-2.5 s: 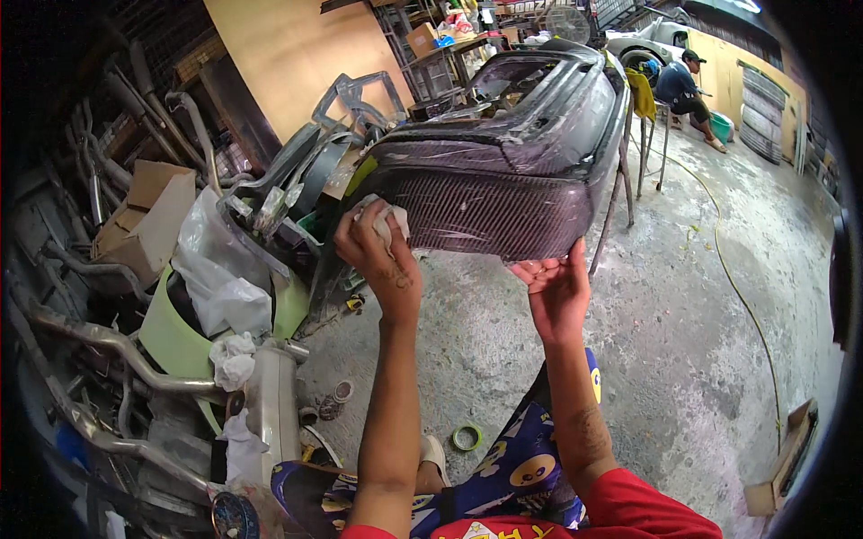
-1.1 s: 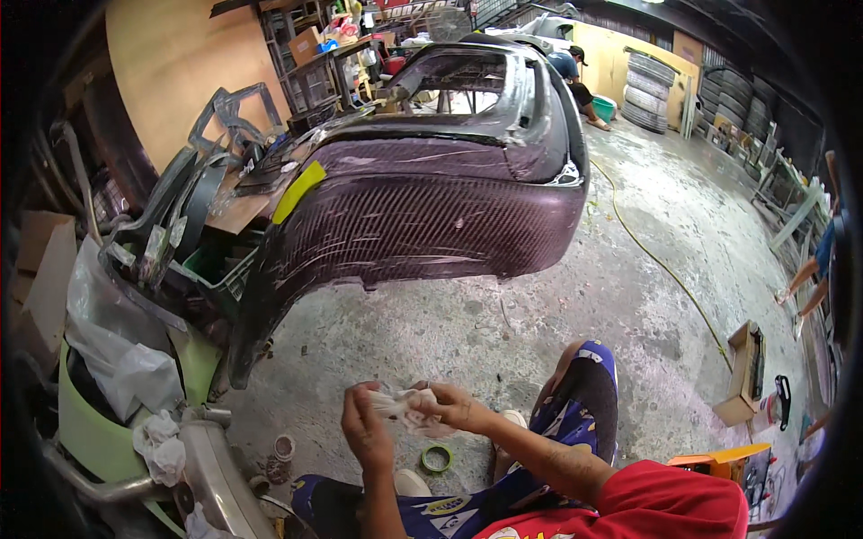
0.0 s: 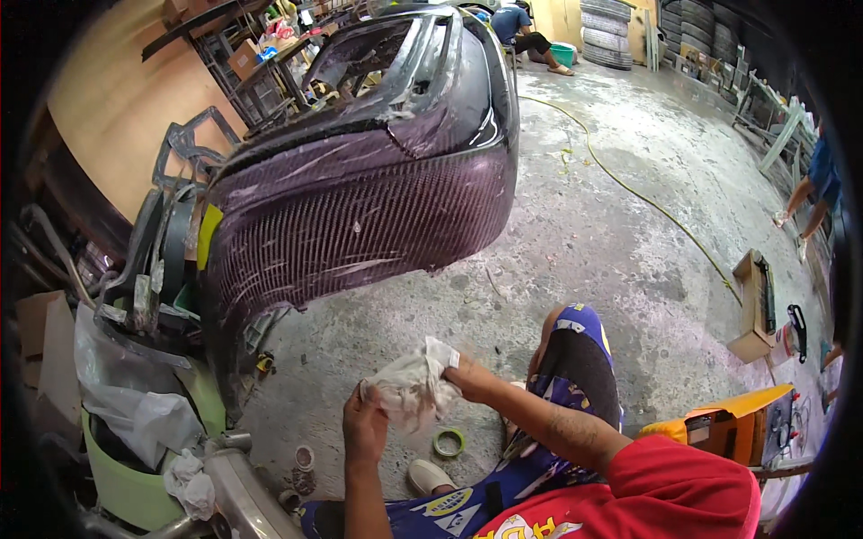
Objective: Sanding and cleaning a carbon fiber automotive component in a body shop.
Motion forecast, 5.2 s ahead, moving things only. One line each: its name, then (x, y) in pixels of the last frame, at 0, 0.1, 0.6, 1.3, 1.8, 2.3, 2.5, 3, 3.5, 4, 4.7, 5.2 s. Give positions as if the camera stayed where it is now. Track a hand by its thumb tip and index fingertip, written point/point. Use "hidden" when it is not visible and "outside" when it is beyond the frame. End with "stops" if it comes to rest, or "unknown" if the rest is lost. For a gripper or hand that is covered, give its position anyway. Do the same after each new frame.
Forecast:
white wiping cloth: (411, 384) (419, 385) (367, 400) (487, 177) (231, 292) (186, 362) (215, 305) (213, 350) (224, 395) (208, 416) (234, 353) (240, 393)
left hand: (368, 382)/(383, 372) (385, 398)/(393, 395) (368, 395)/(342, 376) (499, 213)/(496, 176) (254, 304)/(226, 287) (196, 368)/(168, 355) (239, 317)/(208, 299) (230, 352)/(203, 338) (238, 399)/(220, 392) (211, 415)/(189, 410) (246, 367)/(240, 359) (250, 403)/(246, 396)
right hand: (435, 371)/(423, 358) (428, 380)/(413, 361) (414, 421)/(388, 398) (520, 208)/(455, 192) (522, 206)/(478, 201) (431, 278)/(379, 273) (326, 313)/(293, 292) (301, 266)/(276, 320) (301, 261)/(270, 314) (313, 249)/(256, 273) (306, 259)/(263, 271) (305, 253)/(268, 261)

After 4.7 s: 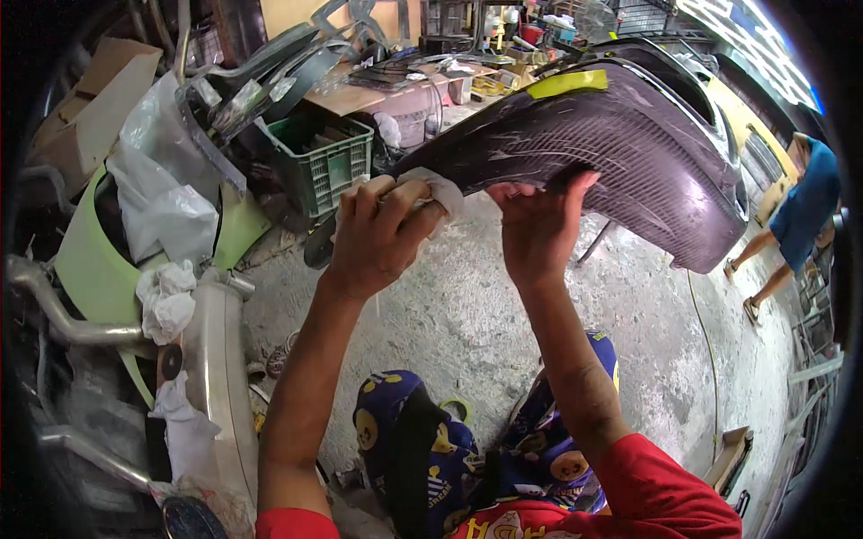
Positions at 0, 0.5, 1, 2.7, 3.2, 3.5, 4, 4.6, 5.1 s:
white wiping cloth: (429, 193) (360, 239) (306, 317) (499, 337) (525, 321) (511, 341) (516, 320) (536, 335) (524, 357)
left hand: (424, 217)/(436, 203) (359, 256)/(368, 246) (292, 305)/(279, 288) (507, 298)/(501, 294) (504, 320)/(489, 281) (504, 320)/(489, 302) (493, 302)/(475, 301) (482, 294)/(487, 309) (501, 314)/(502, 312)
right hand: (597, 177)/(542, 151) (605, 173)/(553, 149) (603, 168)/(544, 144) (508, 351)/(511, 337) (497, 339)/(492, 302) (527, 332)/(512, 295) (537, 296)/(522, 276) (536, 305)/(522, 287) (530, 302)/(514, 280)

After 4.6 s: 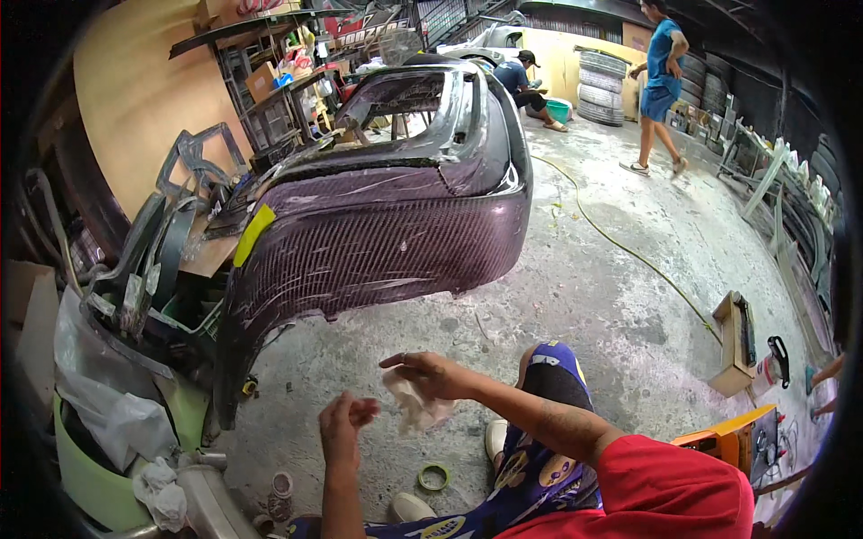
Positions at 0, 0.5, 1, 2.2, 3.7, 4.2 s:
white wiping cloth: (417, 398) (414, 422) (425, 414) (418, 383) (246, 364) (294, 281)
left hand: (351, 391)/(364, 399) (378, 397)/(380, 394) (393, 398)/(387, 389) (392, 401)/(388, 398) (256, 367)/(223, 348) (314, 292)/(294, 266)
right hand: (400, 375)/(381, 366) (380, 382)/(359, 371) (406, 392)/(387, 388) (428, 319)/(406, 327) (365, 285)/(335, 277) (388, 258)/(347, 255)

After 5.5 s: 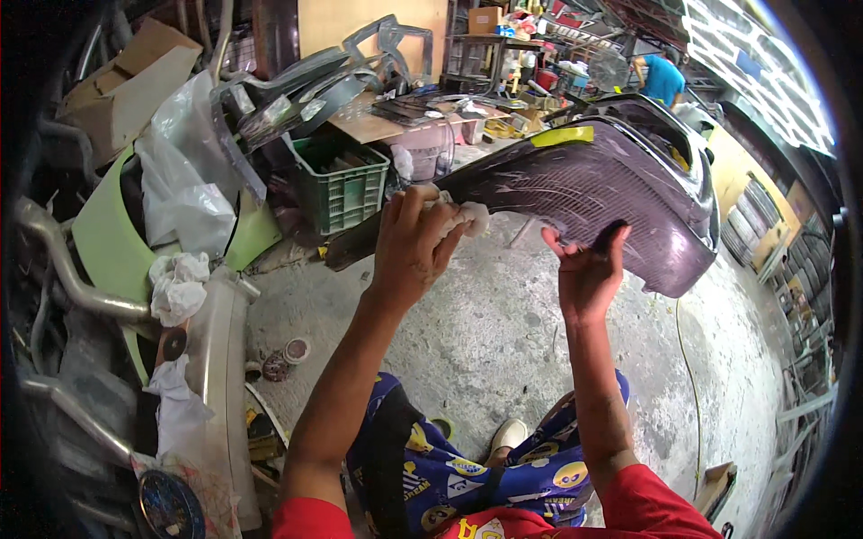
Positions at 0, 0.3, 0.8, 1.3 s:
white wiping cloth: (458, 216) (521, 202) (396, 245) (331, 276)
left hand: (459, 223)/(454, 206) (520, 204)/(510, 187) (400, 250)/(391, 236) (329, 273)/(315, 268)

